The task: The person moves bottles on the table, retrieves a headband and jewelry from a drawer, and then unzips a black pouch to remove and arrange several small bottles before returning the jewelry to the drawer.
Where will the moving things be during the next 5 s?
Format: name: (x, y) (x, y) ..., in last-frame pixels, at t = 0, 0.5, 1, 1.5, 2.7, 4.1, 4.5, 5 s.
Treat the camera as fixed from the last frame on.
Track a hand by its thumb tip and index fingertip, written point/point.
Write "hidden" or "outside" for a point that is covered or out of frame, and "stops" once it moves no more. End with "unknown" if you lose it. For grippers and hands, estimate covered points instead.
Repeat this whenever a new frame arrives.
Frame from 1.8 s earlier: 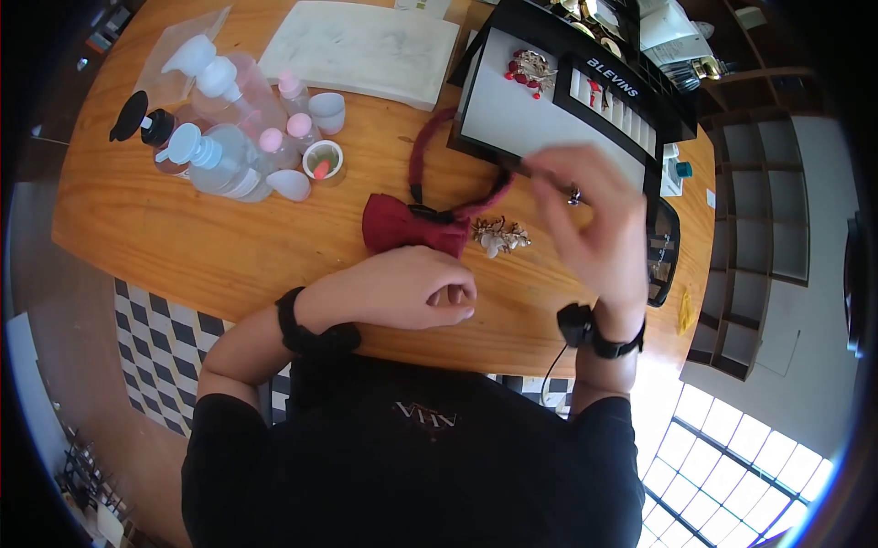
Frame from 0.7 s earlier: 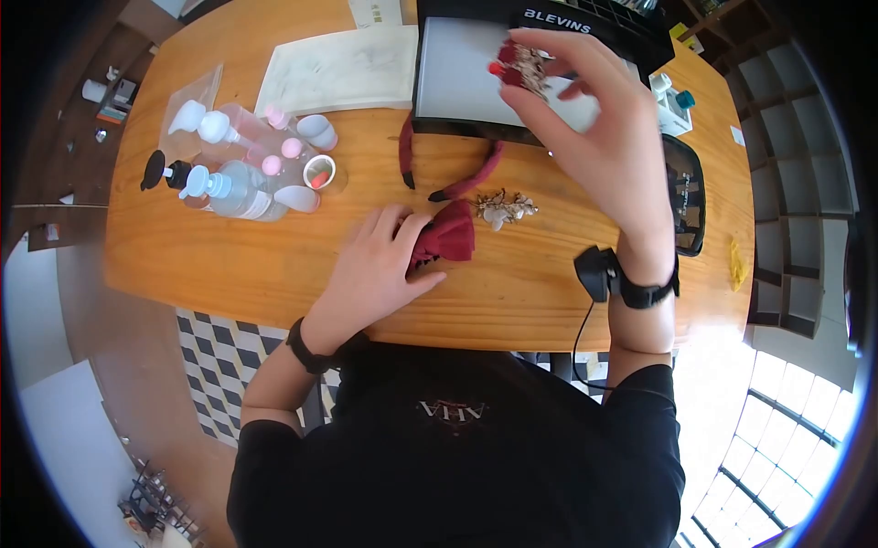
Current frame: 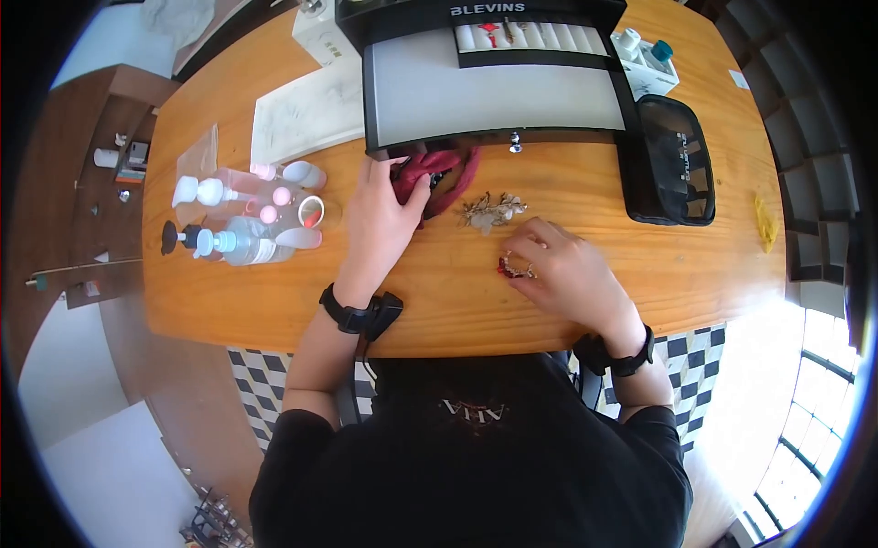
black jewelry tray with white rolls: (532, 41) (532, 41) (524, 43) (483, 86) stops
thin bronze hair clip: (508, 30) (508, 30) (508, 30) (508, 30) (560, 201) (529, 215) stops
small earring: hidden hidden hidden (483, 82) (483, 82) (513, 103) (540, 228) (535, 234)
left hand: (423, 180)/(402, 155) (405, 200)/(395, 176) (444, 238)/(430, 251) (445, 238)/(431, 249) (439, 242)/(427, 252) stops
right hand: (516, 275)/(515, 254) (540, 211)/(537, 189) (531, 59)/(526, 45) (477, 117)/(477, 109) (571, 211)/(573, 207) (516, 110)/(519, 100) (548, 231)/(550, 225) (528, 157)/(523, 150)

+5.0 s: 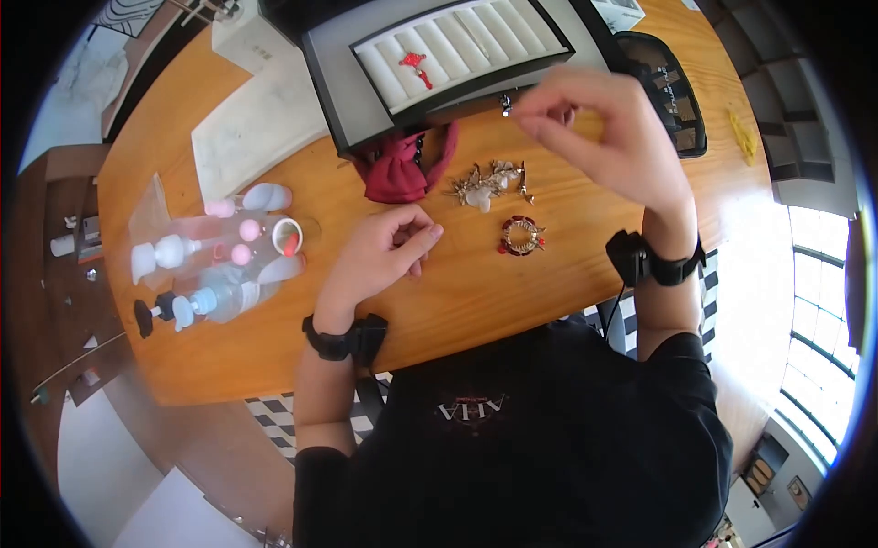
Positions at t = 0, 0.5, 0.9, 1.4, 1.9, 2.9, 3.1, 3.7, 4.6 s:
long silver hair clip: hidden (466, 25) (485, 31) (515, 14) (602, 141) (542, 190) stops
right hand: (533, 120)/(527, 113) (482, 41)/(475, 13) (484, 36)/(490, 9) (518, 11)/outside (604, 143)/(604, 123) (539, 114)/(539, 114) (448, 72)/(445, 62) (413, 59)/(424, 47) (417, 52)/(428, 40)

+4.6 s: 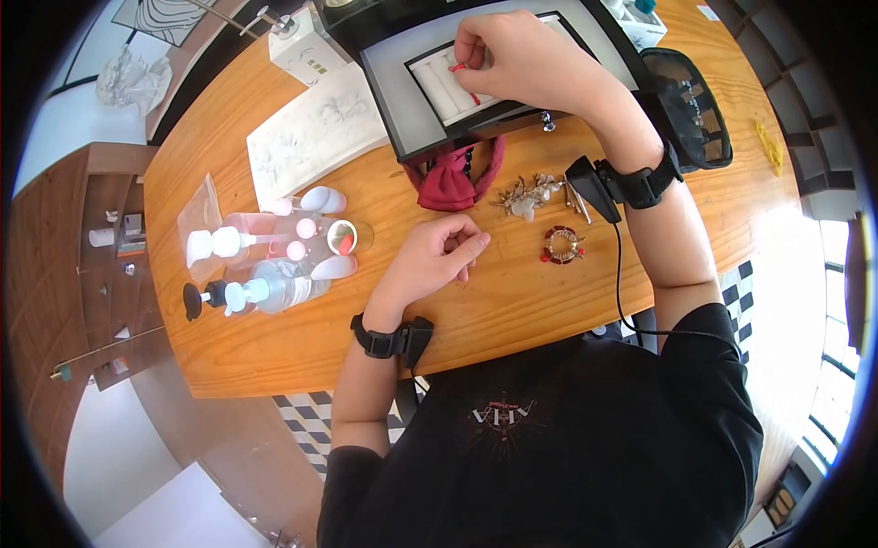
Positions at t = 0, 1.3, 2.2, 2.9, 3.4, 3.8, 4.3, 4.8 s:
black jewelry tray with white rolls: (487, 68) (487, 68) (517, 42) (516, 17) (531, 14) (531, 14) hidden hidden
black drawer with gray lining: (494, 85) (494, 85) (494, 85) (494, 85) (494, 85) (506, 75) (488, 46) (476, 24)
small red hair clip: (464, 77) (509, 248) stops
right hand: (467, 71)/(475, 61) (527, 236)/(525, 231) (502, 72)/(505, 71) (524, 23)/(522, 19) (549, 134)/(552, 134) (556, 132)/(541, 125) (522, 78)/(510, 66) (488, 25)/(479, 18)

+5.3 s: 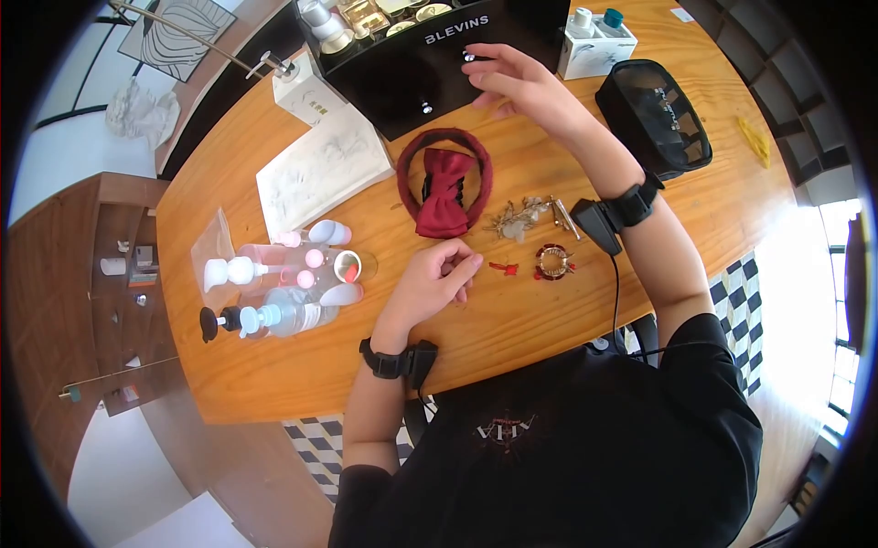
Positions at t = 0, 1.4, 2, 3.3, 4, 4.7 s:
small white bottle: (582, 23) (583, 25) (556, 91) (530, 103) stops
green bottle with teal cap: (610, 23) (610, 23) (610, 23) (614, 18) (566, 108) (570, 98)
right hand: (477, 75)/(469, 56) (577, 19)/(581, 5) (563, 71)/(565, 50) (621, 7)/outside (534, 123)/(519, 95) (502, 67)/(495, 45)

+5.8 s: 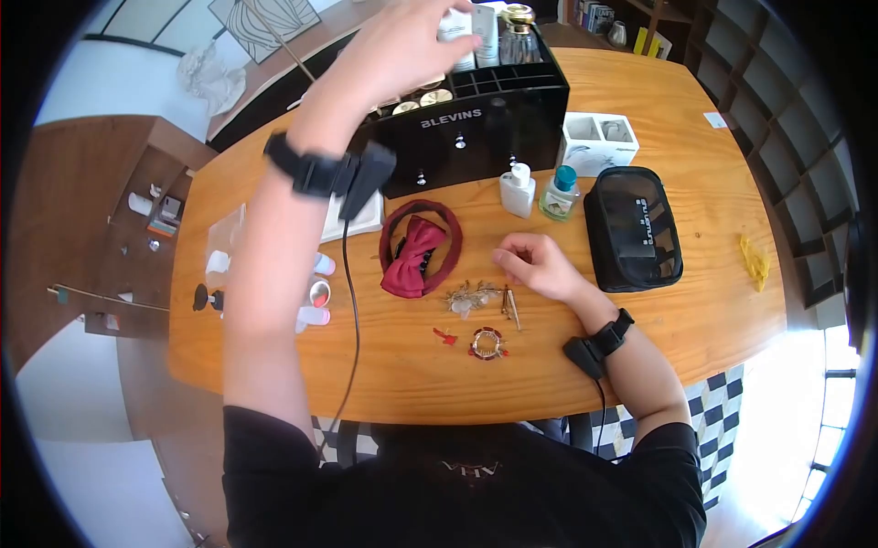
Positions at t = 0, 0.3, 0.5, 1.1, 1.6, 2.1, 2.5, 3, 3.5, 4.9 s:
pair of white cosmetic tubes: (471, 37) (471, 37) (474, 43) (455, 23) (467, 179) (473, 185) (466, 176) stops
glass bottle with gold cap: (519, 38) (519, 38) (519, 38) (519, 38) (519, 38) (519, 38) (519, 38) (519, 38) (525, 35) (489, 226)
left hand: (467, 45)/(466, 15) (464, 25)/(470, 3) (477, 42)/(477, 20) (443, 1)/outside (464, 167)/(463, 153) (477, 183)/(479, 157) (496, 132)/(465, 105) (542, 45)/(505, 16) (542, 44)/(509, 6) (503, 250)/(489, 185)
right hand: (495, 255)/(498, 267) (495, 254)/(499, 265) (496, 253)/(499, 265) (496, 253)/(497, 263) (500, 247)/(499, 259) (501, 253)/(499, 264) (499, 255)/(501, 266) (498, 255)/(500, 265) (499, 254)/(502, 266) (518, 282)/(526, 288)

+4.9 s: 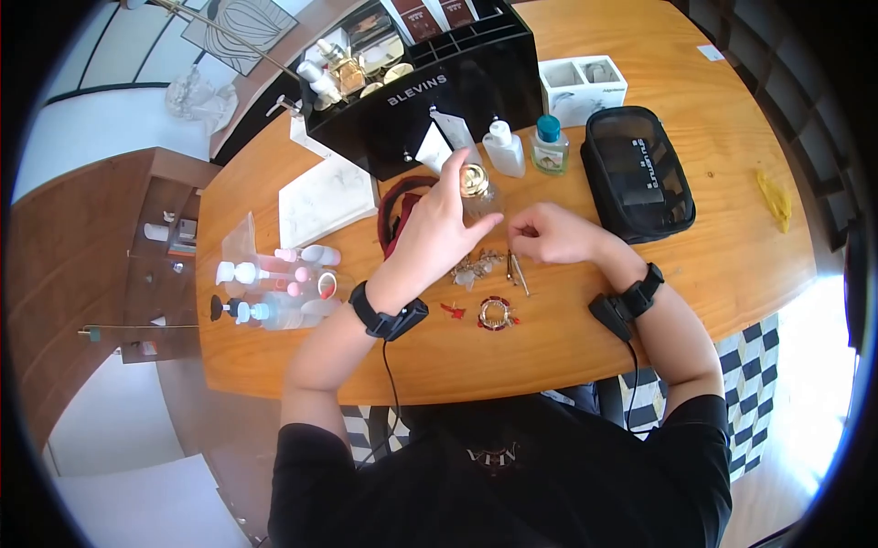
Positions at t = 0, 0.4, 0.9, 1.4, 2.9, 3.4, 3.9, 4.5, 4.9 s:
white and brown carton: (416, 18) (416, 18) (415, 16) hidden (348, 226) stops
white and brown carton: (457, 11) (457, 11) (457, 11) (457, 11) (457, 11) (454, 8) (276, 168) (346, 287) (322, 298)
left hand: (494, 215)/(465, 150) (440, 50)/(421, 3) (423, 11)/outside outside (406, 24)/(378, 6) outside (244, 117)/(226, 105) (356, 300)/(330, 267) (335, 313)/(312, 283)
right hand: (517, 246)/(527, 251) (516, 246)/(520, 253) (517, 245)/(523, 253) (511, 243)/(522, 252) (512, 242)/(521, 252) (510, 242)/(518, 250) (507, 239)/(517, 250) (508, 235)/(517, 245) (440, 203)/(454, 219)

